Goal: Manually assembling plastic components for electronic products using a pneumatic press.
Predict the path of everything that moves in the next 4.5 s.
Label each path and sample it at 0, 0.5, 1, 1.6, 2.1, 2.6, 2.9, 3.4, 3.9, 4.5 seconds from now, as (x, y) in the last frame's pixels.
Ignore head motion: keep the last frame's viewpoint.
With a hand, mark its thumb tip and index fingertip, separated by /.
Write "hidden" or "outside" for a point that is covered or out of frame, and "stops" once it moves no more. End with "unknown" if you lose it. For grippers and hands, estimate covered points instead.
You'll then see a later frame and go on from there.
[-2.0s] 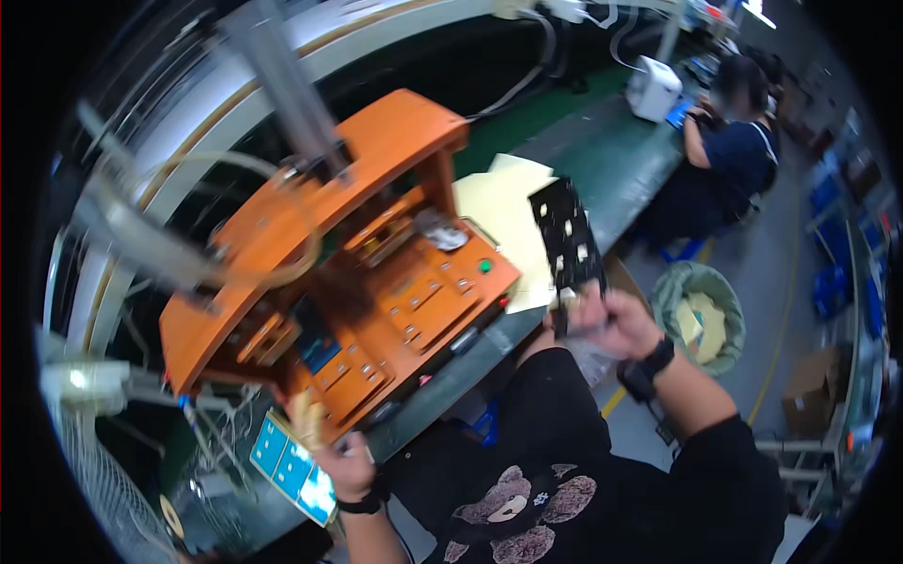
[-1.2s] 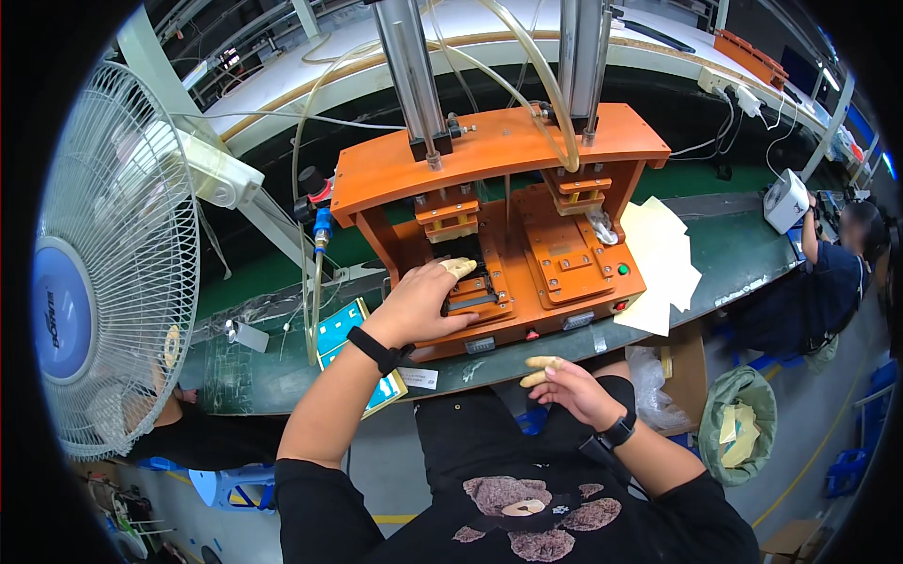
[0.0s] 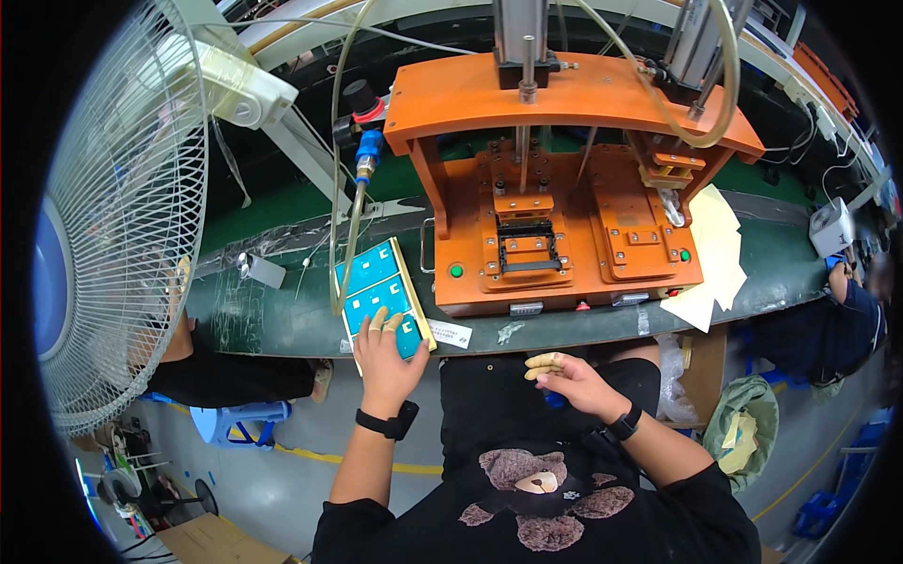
black plastic frame: (526, 241) (526, 241) (526, 241) (607, 247) (724, 212) hidden hidden hidden hidden hidden
black plastic frame: hidden hidden hidden hidden hidden hidden (768, 172) (768, 172) (742, 174) (762, 193)
blue adhesive film: (404, 337) (396, 341) (315, 342) (539, 314) (499, 223) (513, 215) (526, 200) (550, 198) stops
left hand: (420, 341)/(399, 316) (422, 351)/(399, 331) (273, 347)/(261, 338) (485, 278)/(488, 248) (458, 190)/(461, 168) (478, 187)/(478, 164) (474, 211)/(474, 176) (475, 273)/(456, 231) (484, 280)/(430, 237) (460, 296)/(426, 245)
right hand: (539, 378)/(528, 365) (458, 388)/(446, 364) (443, 395)/(422, 362) (696, 251)/(685, 235) (746, 249)/(737, 244) (705, 219)/(699, 225) (733, 312)/(725, 311) (738, 280)/(732, 275) (728, 179)/(743, 175) (766, 211)/(756, 212)

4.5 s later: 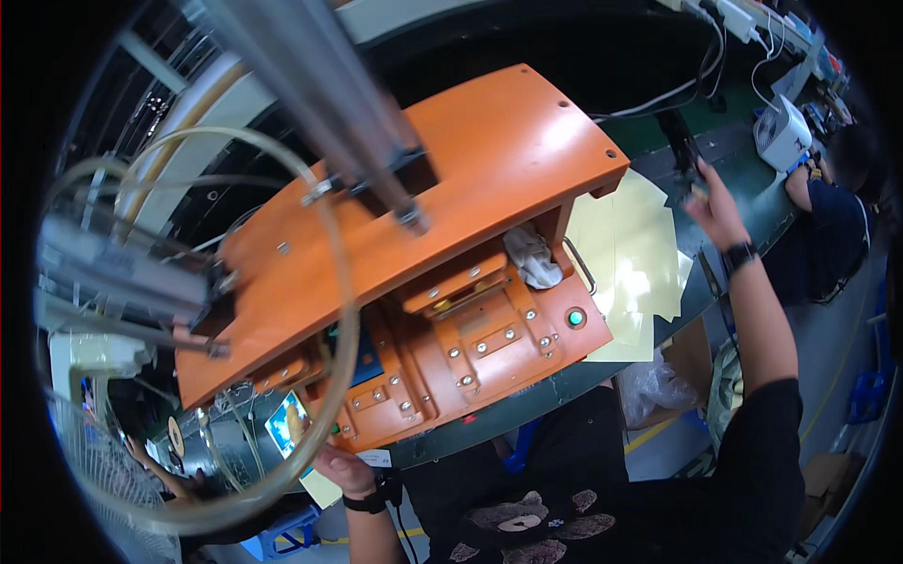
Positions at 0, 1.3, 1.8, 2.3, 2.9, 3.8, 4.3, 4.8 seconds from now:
black plastic frame: (683, 149) (363, 390) (369, 393) (369, 393) (369, 393) (693, 300) hidden hidden
blue adhesive film: (361, 355) hidden hidden hidden hidden (672, 297) hidden hidden
blue adhesive film: (302, 451) (302, 451) (302, 451) (312, 444) (264, 452) (375, 405) (358, 349) (360, 345)
left hand: (334, 462)/(299, 414) (383, 428)/(363, 372) (367, 452)/(344, 430) (346, 439)/(323, 427) (235, 465)/(236, 456) (338, 367)/(336, 346) (327, 334)/(322, 305) (303, 307)/(309, 284)
right hand: (698, 166)/(685, 171) (505, 459)/(486, 441) (487, 482)/(470, 462) (394, 508)/(366, 489) (381, 497)/(354, 475) (784, 308)/(773, 289) (593, 150)/(588, 156) (661, 254)/(650, 254)

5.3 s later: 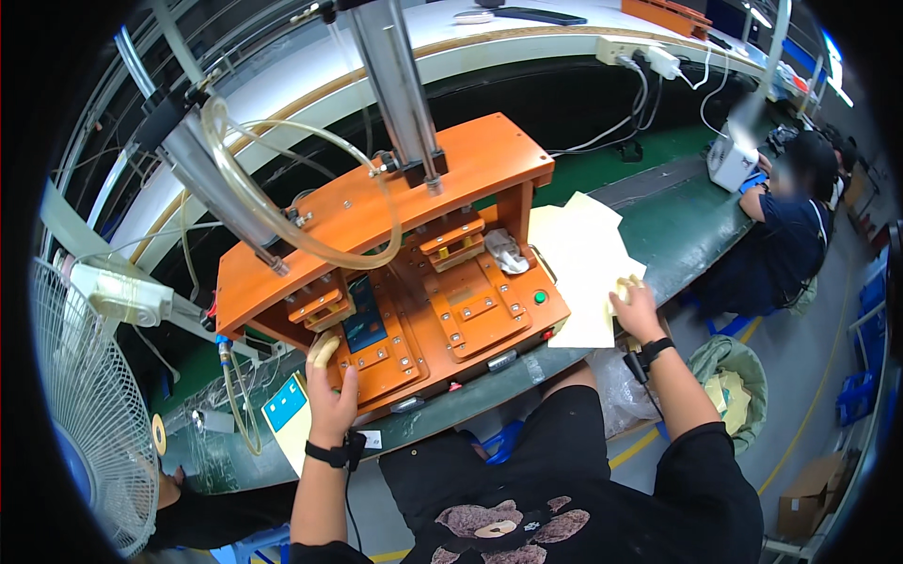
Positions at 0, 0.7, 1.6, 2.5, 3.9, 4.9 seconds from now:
black plastic frame: (631, 151) (631, 151) (613, 154) (540, 334) (370, 349) (370, 349)
left hand: (349, 370)/(335, 342) (340, 386)/(325, 358) (300, 401)/(297, 388) (431, 457)/(405, 413) (359, 426)/(338, 395) (286, 468)/(289, 460)
right hand: (611, 297)/(623, 279) (567, 288)/(581, 241) (598, 175)/(614, 166) (596, 435)/(539, 396) (475, 456)/(459, 442) (407, 484)/(394, 472)

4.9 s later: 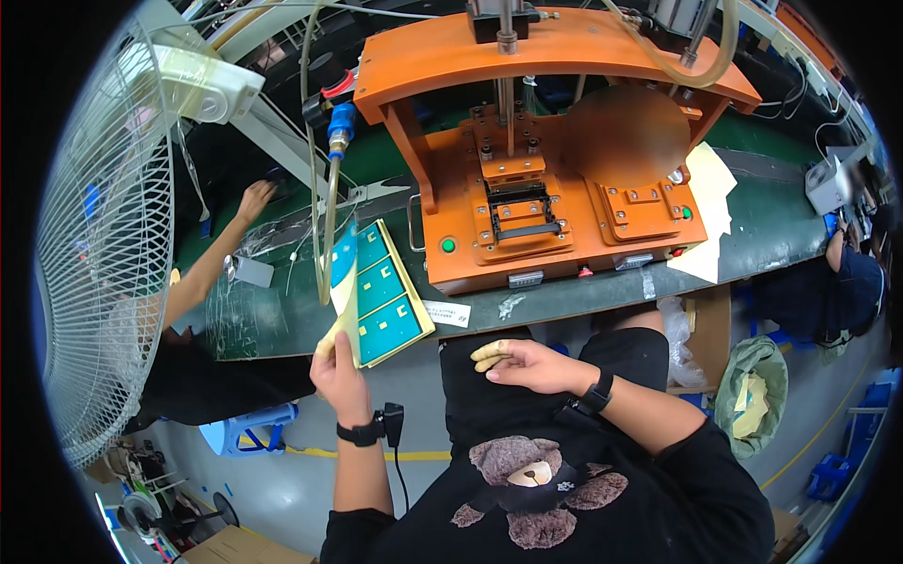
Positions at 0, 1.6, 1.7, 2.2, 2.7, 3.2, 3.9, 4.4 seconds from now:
black plastic frame: (521, 210) (521, 210) (521, 210) (525, 187) (751, 192) hidden hidden hidden
blue adhesive film: (341, 257) (518, 329) (520, 327) (513, 303) (487, 212) (487, 201) (506, 170) (503, 165)
yellow backing sheet: (343, 298) (700, 228) stops
left hand: (339, 334)/(343, 324) (496, 330)/(500, 312) (495, 327)/(500, 309) (483, 288)/(493, 270) (450, 173)/(450, 149) (438, 158)/(436, 136) (486, 166)/(484, 144) (483, 220)/(479, 188)
right hand: (489, 377)/(473, 360) (733, 224)/(747, 222) (733, 216)/(745, 210) (566, 219)/(555, 197) (784, 240)/(775, 233) (684, 139)/(677, 144) (671, 333)/(665, 329) (684, 286)/(686, 280)

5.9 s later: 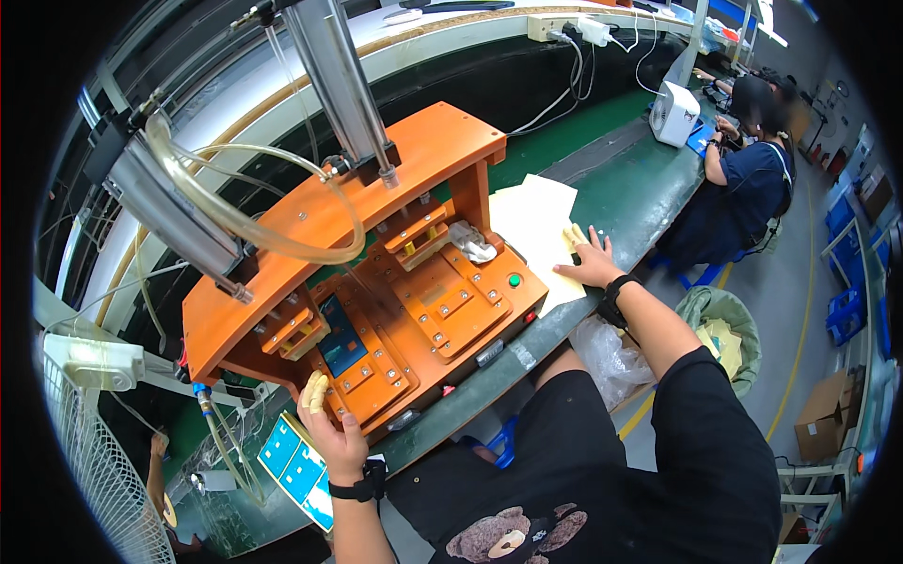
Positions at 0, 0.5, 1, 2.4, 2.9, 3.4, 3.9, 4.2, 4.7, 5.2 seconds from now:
yellow backing sheet: (536, 234) (540, 237) (539, 237) (546, 247) (548, 253) (557, 254) (566, 255) (548, 245) (547, 248) (556, 250)
right hand: (555, 271)/(571, 235) (568, 255)/(572, 236) (556, 267)/(568, 239) (527, 279)/(527, 233) (536, 288)/(536, 240) unknown

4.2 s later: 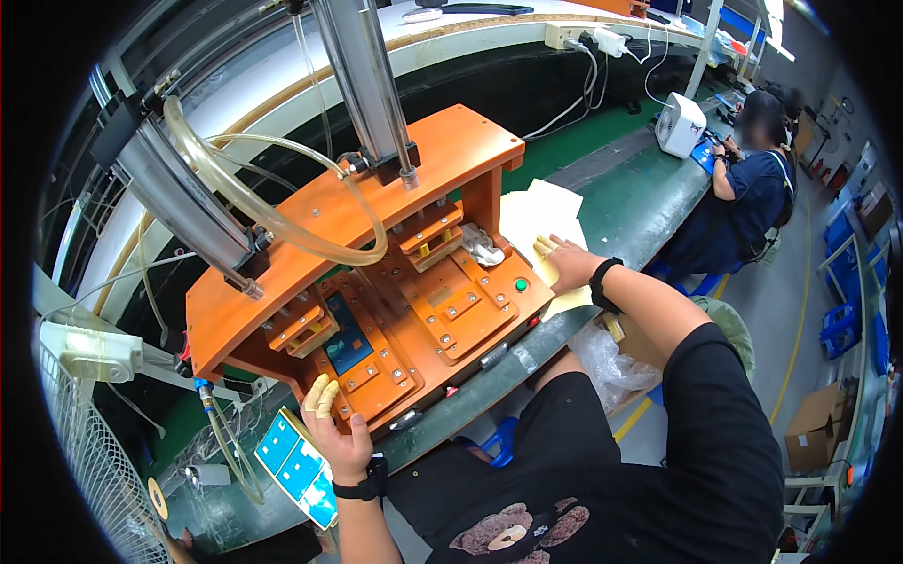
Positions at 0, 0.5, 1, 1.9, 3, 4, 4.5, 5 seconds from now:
yellow backing sheet: (550, 251) (549, 253) (558, 256) (546, 243) (543, 239) (555, 251) (547, 248) (546, 230)
right hand: (548, 296)/(539, 245) (531, 278)/(540, 236) (544, 291)/(556, 249) (533, 272)/(535, 227) (530, 281)/(529, 238) (538, 292)/(549, 246) (533, 286)/(534, 243) (518, 270)/(532, 229)

